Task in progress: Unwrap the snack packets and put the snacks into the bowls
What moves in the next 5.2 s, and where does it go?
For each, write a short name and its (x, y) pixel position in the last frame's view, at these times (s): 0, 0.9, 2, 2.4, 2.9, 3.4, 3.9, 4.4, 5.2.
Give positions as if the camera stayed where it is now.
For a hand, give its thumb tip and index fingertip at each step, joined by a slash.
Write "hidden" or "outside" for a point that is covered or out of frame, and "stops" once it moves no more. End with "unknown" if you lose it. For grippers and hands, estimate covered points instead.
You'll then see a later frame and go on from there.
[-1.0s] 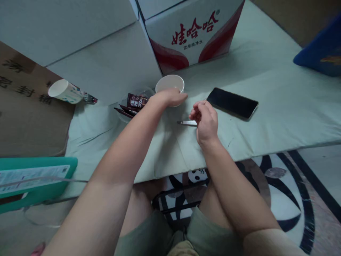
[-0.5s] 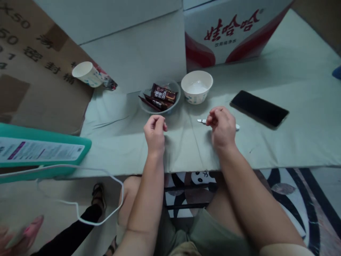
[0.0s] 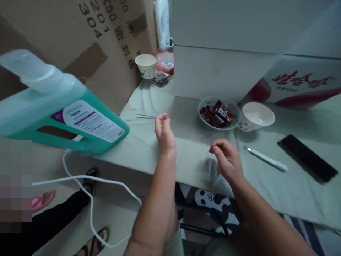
white utility knife: (266, 159) (266, 159) (266, 159) (266, 159) (266, 159) (260, 154) (249, 149) (233, 152) (251, 150)
bunch of red and brown snack packets: (161, 80) (157, 83) (209, 140) (227, 150) (219, 141) (210, 139) (213, 146) (219, 147) (216, 148)
clear plastic wrap: (161, 80) (157, 83) (210, 139) (227, 150) (220, 139) (211, 139) (215, 146) (220, 147) (216, 148)
left hand: (168, 118)/(168, 116) (155, 110)/(155, 114) (214, 146)/(207, 131) (224, 152)/(219, 134) (226, 145)/(221, 136) (211, 142)/(207, 128) (215, 148)/(212, 136) (215, 155)/(217, 133) (212, 146)/(211, 143)
right hand: (213, 146)/(210, 148) (158, 89)/(156, 80) (215, 155)/(206, 144) (238, 154)/(241, 143) (225, 155)/(223, 145) (256, 157)/(254, 151) (248, 150)/(240, 142) (236, 154)/(232, 152) (242, 155)/(239, 148)

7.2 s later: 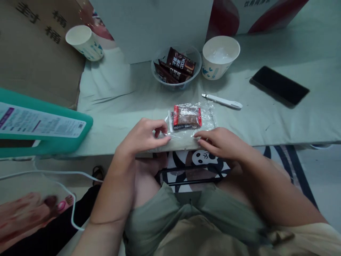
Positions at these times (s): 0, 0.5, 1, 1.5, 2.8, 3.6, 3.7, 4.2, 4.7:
bunch of red and brown snack packets: (187, 117) (185, 115) (179, 119) (195, 108) (174, 62) (163, 54) (164, 59) (173, 61) (173, 61)
clear plastic wrap: (189, 124) (179, 126) (170, 128) (176, 128) (183, 120) (180, 119) (180, 120) (177, 121) (184, 126)
left hand: (168, 138)/(165, 136) (168, 121)/(158, 99) (165, 102)/(162, 107) (161, 102)/(158, 106) (163, 98)/(166, 105) (163, 97)/(166, 104) (163, 98)/(166, 105) (165, 98)/(166, 105) (168, 101)/(165, 106)
right hand: (199, 141)/(194, 140) (196, 119)/(190, 106) (184, 128)/(173, 112) (194, 116)/(190, 103) (174, 65)/(169, 57) (161, 47)/(155, 47) (162, 52)/(156, 53) (186, 103)/(181, 102) (204, 135)/(199, 140)

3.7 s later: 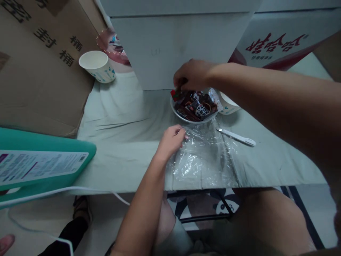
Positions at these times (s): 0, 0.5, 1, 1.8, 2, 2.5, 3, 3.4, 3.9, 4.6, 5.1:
bunch of red and brown snack packets: (185, 95) (194, 97) stops
clear plastic wrap: (201, 156) (198, 158) (204, 162) (208, 169) (207, 162) (205, 150) (209, 148) (210, 148) (210, 147) (208, 155) (201, 151)
left hand: (183, 131)/(185, 138) (186, 132)/(186, 139) (188, 135)/(185, 140) (177, 138)/(169, 142) (180, 140)/(172, 129) (189, 142)/(182, 138) (179, 139)/(174, 135) (183, 139)/(173, 129) (177, 131)/(175, 133) (172, 128)/(176, 139) (182, 144)/(178, 130)
right hand: (184, 89)/(177, 88) (215, 146)/(210, 145) (226, 173)/(220, 178) (231, 145)/(233, 145) (241, 134)/(242, 136) (253, 130)/(253, 131) (236, 138)/(238, 138) (246, 135)/(243, 133) (245, 141)/(247, 144) (229, 162)/(231, 142) (231, 165)/(215, 165)

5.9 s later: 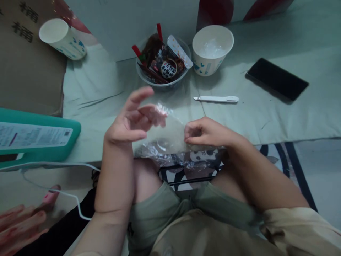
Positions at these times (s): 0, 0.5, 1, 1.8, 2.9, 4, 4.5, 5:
clear plastic wrap: (173, 139) (180, 114) (181, 127) (183, 107) (187, 108) hidden (221, 41) (210, 45)
left hand: (149, 132)/(153, 94) (179, 111)/(177, 110) (161, 104)/(168, 114) (176, 110)/(177, 105) (188, 115)/(185, 100) unknown
right hand: (185, 142)/(187, 141) (192, 115)/(185, 105) (202, 114)/(192, 117) (189, 112)/(191, 108) (188, 113)/(195, 113) (246, 69)/(242, 73) (232, 76)/(232, 74) (203, 70)/(206, 60)

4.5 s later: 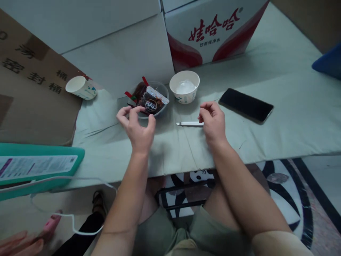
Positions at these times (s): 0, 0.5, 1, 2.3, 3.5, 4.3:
white paper bowl with teal print: (184, 87) (184, 88) (237, 80) (286, 11) hidden hidden
clear plastic bowl of brown snacks: (149, 100) (149, 103) (170, 94) (301, 30) (232, 39) (232, 39)
bunch of red and brown snack packets: (146, 95) (147, 99) (168, 89) (302, 26) hidden hidden
clear plastic wrap: (185, 88) (180, 89) (238, 80) (292, 2) hidden hidden
left hand: (153, 118)/(147, 111) (150, 119)/(144, 120) (168, 117)/(157, 119) (271, 59)/(280, 46) (65, 135)/(62, 131) (91, 128)/(94, 131)
right hand: (199, 110)/(200, 109) (182, 103)/(183, 96) (230, 100)/(233, 98) (285, 55)/(290, 44) (125, 123)/(120, 119) unknown

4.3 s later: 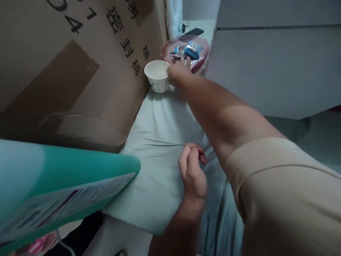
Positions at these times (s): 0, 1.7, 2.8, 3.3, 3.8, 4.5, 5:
white utility knife: hidden hidden (294, 180) (288, 176) (298, 181) (316, 188) (300, 195)
white paper bowl with teal print: hidden outside (308, 141) stops
blue snack pack in clear wrap: hidden (305, 216) (312, 207) (248, 193) outside outside outside
left hand: (193, 148)/(200, 155) outside (264, 176)/(261, 159) (221, 186)/(220, 166) (324, 238)/(276, 189) (319, 218)/(285, 181) (333, 235)/(304, 199)

